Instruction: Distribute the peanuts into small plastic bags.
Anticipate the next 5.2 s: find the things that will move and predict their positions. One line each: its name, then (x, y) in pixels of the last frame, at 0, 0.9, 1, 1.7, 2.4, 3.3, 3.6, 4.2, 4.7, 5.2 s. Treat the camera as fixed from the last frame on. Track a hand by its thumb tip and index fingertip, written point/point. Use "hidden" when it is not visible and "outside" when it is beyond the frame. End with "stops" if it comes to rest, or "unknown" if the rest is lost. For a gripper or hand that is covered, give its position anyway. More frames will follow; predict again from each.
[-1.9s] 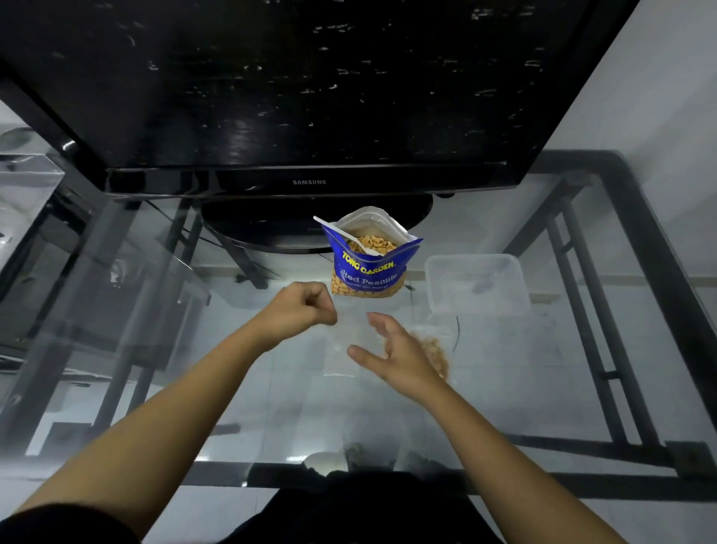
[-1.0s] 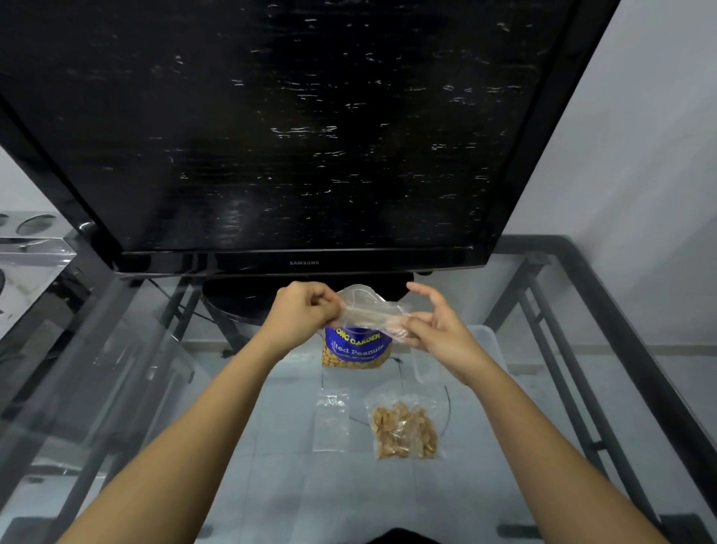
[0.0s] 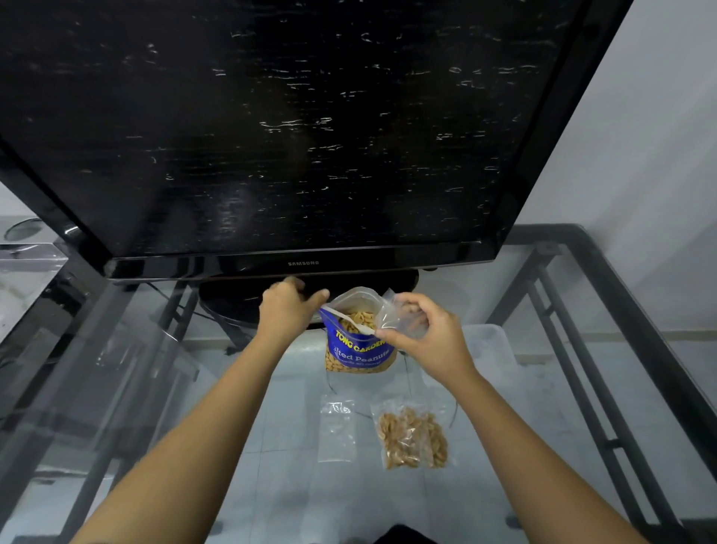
white plastic spoon: (345, 319) (337, 308) (343, 307) (352, 308) (315, 283) (358, 266) (351, 232) (350, 306) (345, 303) (324, 276)
small clear zip bag: (400, 316) (400, 322) (399, 323) (401, 318) (388, 307) (379, 303) (383, 293) (404, 312) (404, 312) (382, 304)
left hand: (323, 289)/(302, 285) (320, 285)/(322, 291) (330, 289)/(333, 294) (319, 291)/(329, 293) (279, 263)/(289, 263) (347, 228)/(351, 235) (335, 199)/(341, 208) (329, 288)/(339, 293) (311, 284)/(320, 289) (286, 251)/(295, 256)
right hand: (379, 332)/(394, 301) (379, 333)/(394, 308) (379, 334)/(394, 308) (382, 327)/(396, 305) (372, 321)/(388, 296) (354, 310)/(375, 286) (365, 300)/(387, 278) (385, 315)/(403, 301) (388, 316)/(402, 298) (368, 317)/(383, 292)

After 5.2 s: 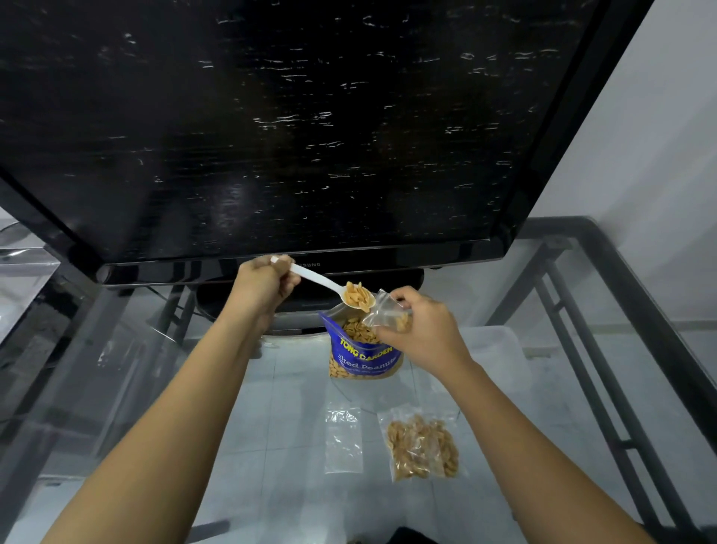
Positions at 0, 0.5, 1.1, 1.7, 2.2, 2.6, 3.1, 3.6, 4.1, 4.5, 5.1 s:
white plastic spoon: (326, 283) (362, 277) (330, 240) (338, 328) (338, 328) (338, 328) (338, 328) (338, 328) (338, 328) (338, 328) (354, 314)
small clear zip bag: (390, 314) (387, 315) (394, 321) (383, 445) (379, 448) stops
small clear zip bag: (344, 439) (344, 439) (344, 439) (344, 439) (343, 440) (360, 398) (401, 358) (393, 343) (391, 339) (415, 325) (411, 330)
left hand: (286, 257)/(295, 262) (344, 235)/(350, 242) (304, 206)/(311, 213) (330, 399)/(327, 378) (329, 417)/(337, 404) (341, 392)/(351, 373) (363, 346)/(370, 329) (350, 328)/(333, 291) (363, 329)/(348, 293) (325, 294)/(305, 287) (349, 297)/(348, 299)
right hand: (375, 326)/(389, 298) (361, 323)/(380, 293) (399, 322)/(404, 301) (387, 447)/(378, 416) (387, 446)/(382, 419) (372, 390)/(382, 364) (412, 345)/(425, 315) (436, 324)/(445, 275) (367, 356)/(378, 303) (388, 335)/(401, 299) (389, 338)/(404, 314)

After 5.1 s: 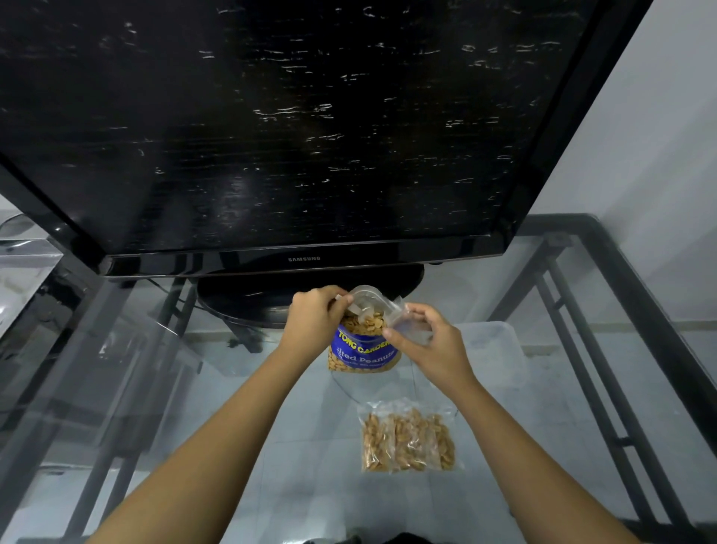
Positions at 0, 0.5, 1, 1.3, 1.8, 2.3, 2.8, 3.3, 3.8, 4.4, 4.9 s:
white plastic spoon: (352, 306) (357, 314) (351, 311) (327, 295) (348, 275) (344, 279) (348, 310) (350, 315) (343, 312) (354, 310) (351, 309)
small clear zip bag: (408, 322) (413, 323) (419, 312) (408, 309) (387, 306) (408, 305) (412, 315) (409, 315) (413, 317) stops
left hand: (347, 290)/(346, 292) (333, 289)/(340, 304) (316, 287)/(324, 296) (291, 272)/(299, 282) (330, 237)/(336, 252) (334, 243)/(334, 254) (338, 282)/(337, 288) (349, 295)/(346, 302) (322, 285)/(324, 295) (333, 285)/(337, 298) (321, 286)/(329, 299)
right hand: (387, 330)/(402, 308) (394, 328)/(406, 310) (402, 319)/(416, 297) (389, 322)/(409, 295) (361, 319)/(382, 290) (385, 312)/(406, 291) (390, 320)/(409, 303) (389, 321)/(406, 302) (393, 321)/(410, 301) stops

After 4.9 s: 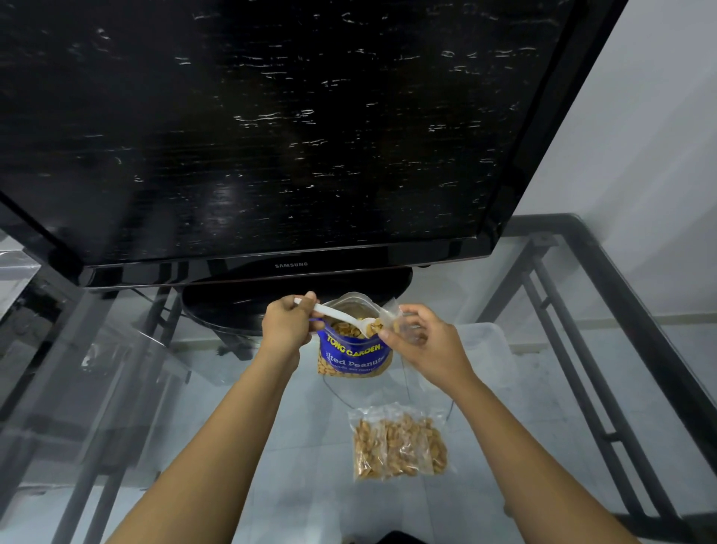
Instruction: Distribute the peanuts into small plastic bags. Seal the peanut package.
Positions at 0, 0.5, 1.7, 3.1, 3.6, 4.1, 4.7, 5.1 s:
white plastic spoon: (339, 315) (311, 296) (243, 318) (280, 410) stops
small clear zip bag: (403, 323) (394, 314) (353, 399) (343, 444) stops
left hand: (308, 293)/(316, 305) (273, 272)/(281, 280) (184, 307)/(204, 307) (322, 336)/(322, 296) (303, 331)/(304, 323) (380, 326)/(378, 319) (333, 329)/(333, 321) (308, 325)/(308, 319)
right hand: (383, 330)/(398, 308) (373, 326)/(392, 296) (358, 403)/(353, 386) (390, 345)/(396, 314) (397, 329)/(398, 327) (395, 325)/(394, 327) (391, 329)/(392, 322) (395, 326)/(397, 318)

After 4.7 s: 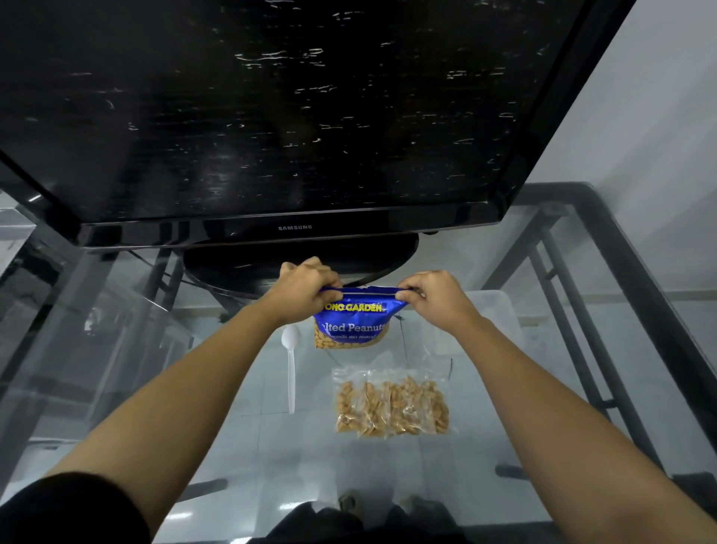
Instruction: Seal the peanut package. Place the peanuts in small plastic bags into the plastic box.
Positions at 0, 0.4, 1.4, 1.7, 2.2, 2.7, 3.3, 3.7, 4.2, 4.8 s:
small clear zip bag: (372, 406) (372, 406) (372, 406) (372, 406) (372, 406) (372, 406) (372, 406) (370, 412) (385, 400) (378, 382)
small clear zip bag: (347, 403) (347, 403) (345, 406) (345, 404) (341, 388) (354, 380) (330, 412) (331, 420) (333, 433) (333, 433)
left hand: (338, 291)/(338, 284) (313, 287)/(312, 282) (335, 379)/(333, 369) (335, 382)/(331, 373) (339, 358)/(341, 357) (332, 350)/(324, 354) (326, 404)/(324, 406) (341, 393)/(334, 362) (384, 368)/(381, 371) (369, 381)/(365, 374)
right hand: (397, 293)/(398, 286) (402, 290)/(403, 282) (361, 377)/(359, 363) (356, 378)/(358, 376) (354, 354)/(353, 355) (363, 343)/(362, 346) (384, 376)/(386, 364) (381, 380)/(382, 380) (391, 366)/(392, 368) (390, 344)/(386, 350)

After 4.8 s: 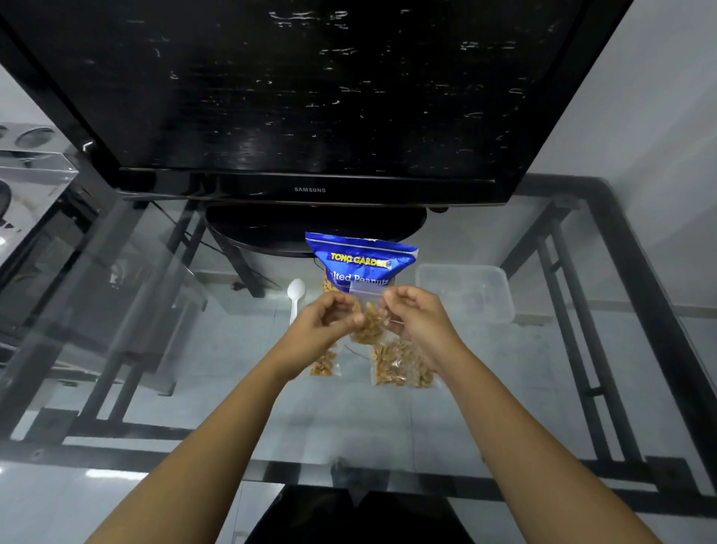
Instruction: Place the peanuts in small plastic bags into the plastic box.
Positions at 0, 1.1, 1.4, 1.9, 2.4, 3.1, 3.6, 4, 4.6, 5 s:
small clear zip bag: (367, 316) (349, 358) (349, 358) (349, 358) (349, 358) (349, 358) (349, 358) (349, 358) (349, 358) hidden
small clear bag of peanuts: (387, 365) (384, 351) (386, 321) (389, 319) (359, 354) (362, 356) (364, 359) (364, 359) (364, 359) hidden
small clear bag of peanuts: (408, 367) (408, 367) (408, 367) (408, 367) (399, 358) (401, 348) (408, 295) (403, 294) (397, 308) (379, 355)
small clear bag of peanuts: (426, 374) (426, 374) (426, 374) (426, 374) (426, 374) (426, 374) (426, 374) (426, 374) (426, 374) (420, 360)
left hand: (361, 322)/(358, 316) (376, 327)/(381, 327) (387, 294)/(380, 301) (371, 296)/(364, 303) (355, 348)/(350, 347) (392, 332)/(396, 333) (394, 256)/(390, 268) (400, 259)/(397, 266) (388, 300)/(388, 306) (374, 351)/(367, 358)
right hand: (384, 292)/(379, 296) (397, 326)/(397, 324) (398, 298)/(398, 301) (399, 291)/(397, 296) (412, 338)/(412, 326) (410, 330)/(409, 326) (426, 258)/(420, 265) (420, 258)/(415, 264) (418, 274)/(409, 283) (426, 352)/(430, 339)

